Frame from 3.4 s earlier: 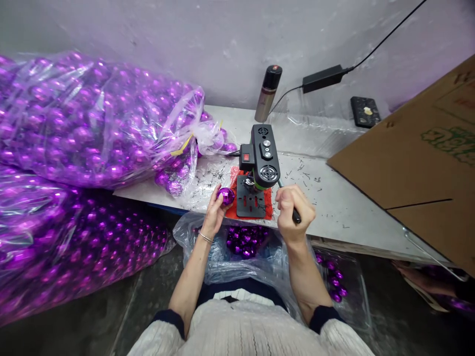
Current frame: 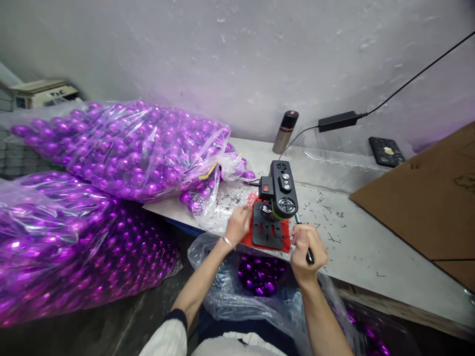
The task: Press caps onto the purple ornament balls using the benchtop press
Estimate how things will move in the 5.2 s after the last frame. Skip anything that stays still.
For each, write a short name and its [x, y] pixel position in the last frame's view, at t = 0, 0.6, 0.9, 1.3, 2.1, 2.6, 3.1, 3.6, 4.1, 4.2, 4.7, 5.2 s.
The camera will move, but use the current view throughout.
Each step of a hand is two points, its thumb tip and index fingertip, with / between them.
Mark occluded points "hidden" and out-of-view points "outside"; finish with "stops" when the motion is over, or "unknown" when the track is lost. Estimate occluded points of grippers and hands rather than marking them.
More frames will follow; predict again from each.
black press lever handle: [309, 255] [308, 255] [316, 247] [315, 249] [307, 256] [300, 259] [297, 258] [313, 256] [309, 257] [308, 257] [317, 250] [318, 250]
purple ornament ball: [249, 177] [248, 182] [251, 208] [266, 221] [269, 223] [270, 225] [270, 225] [266, 272] hidden hidden hidden hidden
purple ornament ball: hidden hidden hidden hidden hidden hidden hidden hidden hidden [214, 195] [248, 209] [267, 224]
left hand: [250, 217]/[254, 212] [255, 184]/[252, 182] [253, 206]/[252, 205] [270, 229]/[260, 211] [274, 234]/[266, 215] [275, 235]/[267, 216] [275, 234]/[268, 216] [265, 269]/[259, 231] [216, 196]/[212, 185] [221, 196]/[214, 188] [250, 207]/[246, 205] [273, 234]/[263, 217]
right hand: [300, 234]/[292, 246] [300, 234]/[292, 247] [306, 226]/[296, 240] [305, 227]/[296, 240] [298, 237]/[290, 245] [295, 244]/[286, 246] [297, 244]/[285, 248] [305, 233]/[293, 246] [302, 234]/[291, 245] [302, 234]/[291, 245] [307, 226]/[296, 241] [307, 225]/[297, 240]

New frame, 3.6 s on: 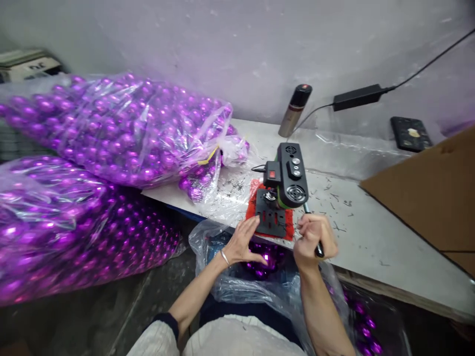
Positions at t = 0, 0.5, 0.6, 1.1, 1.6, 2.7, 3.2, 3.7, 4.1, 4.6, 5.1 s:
black press lever handle: [318, 247] [314, 248] [313, 248] [324, 242] [326, 242] [305, 249] [303, 249] [303, 249] [317, 247] [312, 248] [309, 248]
purple ornament ball: hidden hidden [214, 181] [249, 197] [268, 211] [271, 213] [271, 213] [271, 214] [270, 220] hidden hidden
left hand: [265, 255]/[260, 218] [216, 182]/[211, 170] [221, 183]/[214, 173] [251, 194]/[247, 192] [274, 221]/[265, 204] [278, 223]/[270, 203] [278, 223]/[270, 203] [278, 223]/[270, 204] [277, 236]/[268, 211] [244, 199]/[247, 190] [248, 162]/[242, 158]
right hand: [312, 223]/[297, 236] [308, 224]/[294, 235] [307, 225]/[294, 235] [315, 217]/[301, 231] [315, 215]/[303, 230] [299, 234]/[288, 236] [299, 235]/[289, 237] [301, 232]/[290, 238] [306, 224]/[296, 235] [302, 226]/[295, 238] [301, 226]/[294, 238]

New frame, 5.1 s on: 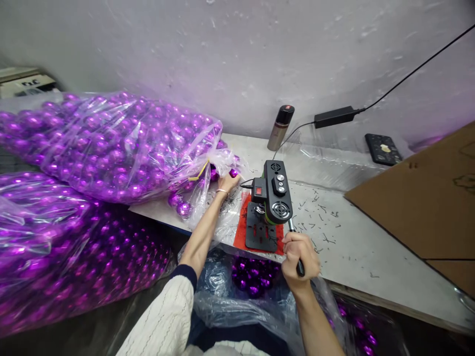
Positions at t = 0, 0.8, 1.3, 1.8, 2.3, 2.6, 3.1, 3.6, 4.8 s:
black press lever handle: [299, 266] [310, 261] [307, 263] [295, 266] [293, 266] [287, 263] [305, 266] [301, 265] [308, 262]
purple ornament ball: [233, 174] [254, 221] [262, 226] [263, 226] [264, 226] [263, 227] [269, 263] hidden hidden
left hand: [239, 176]/[233, 171] [258, 227]/[251, 215] [269, 234]/[261, 217] [268, 233]/[262, 217] [269, 234]/[262, 218] [269, 233]/[262, 218] [264, 275]/[258, 242] [219, 179]/[215, 168] [264, 230]/[258, 214]
right hand: [290, 243]/[284, 255] [298, 236]/[289, 249] [296, 238]/[285, 248] [288, 247]/[280, 251] [288, 251]/[278, 251] [286, 250]/[276, 252] [295, 240]/[286, 251] [291, 242]/[284, 254] [297, 237]/[287, 249]

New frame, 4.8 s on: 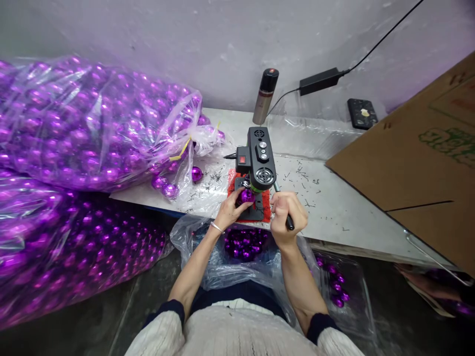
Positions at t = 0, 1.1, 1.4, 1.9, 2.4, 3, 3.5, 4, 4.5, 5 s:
black press lever handle: [289, 222] [287, 225] [286, 226] [278, 227] [278, 228] [291, 223] [284, 225] stops
purple ornament ball: [196, 175] [196, 175] [196, 175] [196, 175] [196, 175] [196, 175] [196, 175] [194, 162] [204, 175] [246, 197]
left hand: [251, 203]/[246, 188] [254, 204]/[248, 190] [255, 205]/[251, 191] [255, 206]/[251, 192] [255, 206]/[251, 192] [255, 206]/[249, 191] [223, 196]/[216, 181] [194, 160]/[188, 159] [204, 173]/[200, 166] [251, 205]/[243, 189]
right hand: [279, 200]/[271, 213] [277, 204]/[269, 215] [276, 205]/[268, 214] [272, 213]/[264, 217] [271, 215]/[264, 218] [279, 204]/[269, 214] [277, 205]/[269, 217] stops

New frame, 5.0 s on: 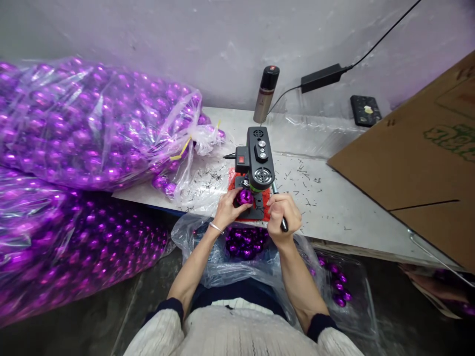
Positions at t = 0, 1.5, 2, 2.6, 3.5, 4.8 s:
purple ornament ball: [246, 197] [251, 197] [251, 197] [251, 198] [247, 221] hidden
left hand: [251, 204]/[243, 188] [254, 208]/[250, 189] [255, 210]/[251, 190] [255, 210]/[251, 190] [251, 229]/[247, 210] [210, 170]/[205, 165]
right hand: [274, 204]/[267, 215] [273, 209]/[266, 215] [272, 213]/[264, 217] [273, 215]/[264, 219] [278, 202]/[269, 215] [275, 207]/[265, 217]

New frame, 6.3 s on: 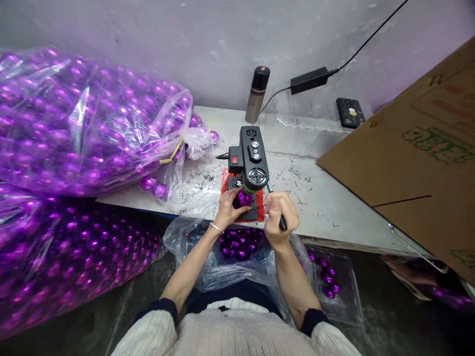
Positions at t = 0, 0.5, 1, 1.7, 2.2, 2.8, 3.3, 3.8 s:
black press lever handle: [282, 222] [271, 228] [271, 228] [279, 223] [278, 223] [276, 224] [275, 224] [281, 219]
purple ornament ball: [245, 198] [244, 199] [244, 199] [244, 198] [239, 227] hidden hidden hidden
purple ornament ball: [161, 192] [161, 192] [161, 192] [161, 192] [161, 192] [164, 185] [190, 185] [222, 196]
left hand: [250, 208]/[242, 189] [250, 209]/[242, 190] [251, 209]/[243, 190] [250, 207]/[242, 189] [233, 237]/[241, 217] [168, 187]/[162, 180] [192, 184]/[191, 176] [216, 192]/[224, 193]
right hand: [271, 201]/[263, 213] [266, 212]/[258, 218] [266, 215]/[257, 219] [271, 204]/[262, 215] [271, 203]/[261, 216] [268, 205]/[260, 216] [267, 205]/[260, 217] [272, 200]/[264, 214]

